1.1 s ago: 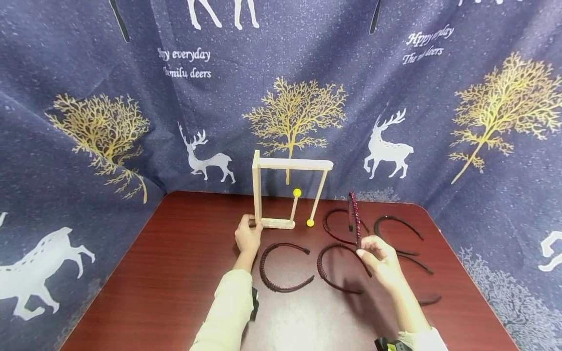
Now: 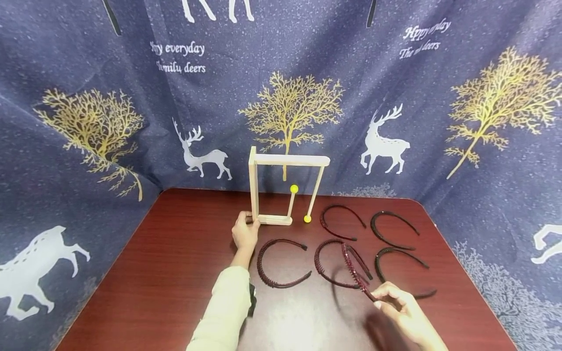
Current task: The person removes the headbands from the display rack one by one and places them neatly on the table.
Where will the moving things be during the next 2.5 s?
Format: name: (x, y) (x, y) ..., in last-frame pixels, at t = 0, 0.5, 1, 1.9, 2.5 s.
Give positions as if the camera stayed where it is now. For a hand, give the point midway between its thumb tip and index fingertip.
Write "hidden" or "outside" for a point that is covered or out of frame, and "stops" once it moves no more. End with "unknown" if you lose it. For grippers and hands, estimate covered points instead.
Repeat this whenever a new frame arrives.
dark red beaded headband: (353, 267) (356, 277) (361, 287) (376, 294) (380, 296)
black headband: (391, 269) (391, 269) (391, 269) (401, 270) (406, 268)
right hand: (376, 304) (382, 317) (387, 325) (399, 331) (402, 326)

